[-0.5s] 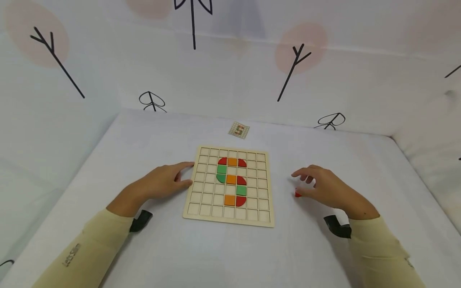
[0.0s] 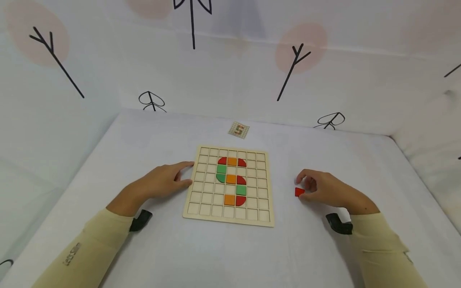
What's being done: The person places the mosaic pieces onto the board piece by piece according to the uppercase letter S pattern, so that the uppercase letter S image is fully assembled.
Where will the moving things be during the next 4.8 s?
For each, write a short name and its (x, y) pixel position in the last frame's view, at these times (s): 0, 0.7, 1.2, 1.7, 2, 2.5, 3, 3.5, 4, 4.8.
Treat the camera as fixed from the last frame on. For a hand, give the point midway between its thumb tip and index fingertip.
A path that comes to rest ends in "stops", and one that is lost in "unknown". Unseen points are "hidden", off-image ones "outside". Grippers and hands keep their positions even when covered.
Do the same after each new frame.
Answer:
red quarter-circle mosaic piece: (299, 192) (298, 190) (298, 190) (298, 190) (297, 191) (294, 191) (290, 192) (289, 192) (285, 194) (271, 190)
right hand: (306, 192) (306, 192) (306, 192) (305, 193) (304, 193) (302, 193) (298, 193) (297, 194) (295, 197) (276, 196)

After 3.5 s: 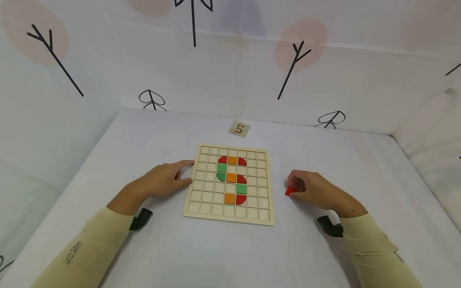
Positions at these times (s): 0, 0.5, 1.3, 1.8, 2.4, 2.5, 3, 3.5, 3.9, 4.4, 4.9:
red quarter-circle mosaic piece: (290, 190) (286, 192) (271, 189) (252, 177) (229, 169) (225, 169) (218, 186) (218, 195) stops
right hand: (298, 193) (296, 195) (276, 195) (258, 182) (231, 169) (228, 171) (224, 186) (223, 196) stops

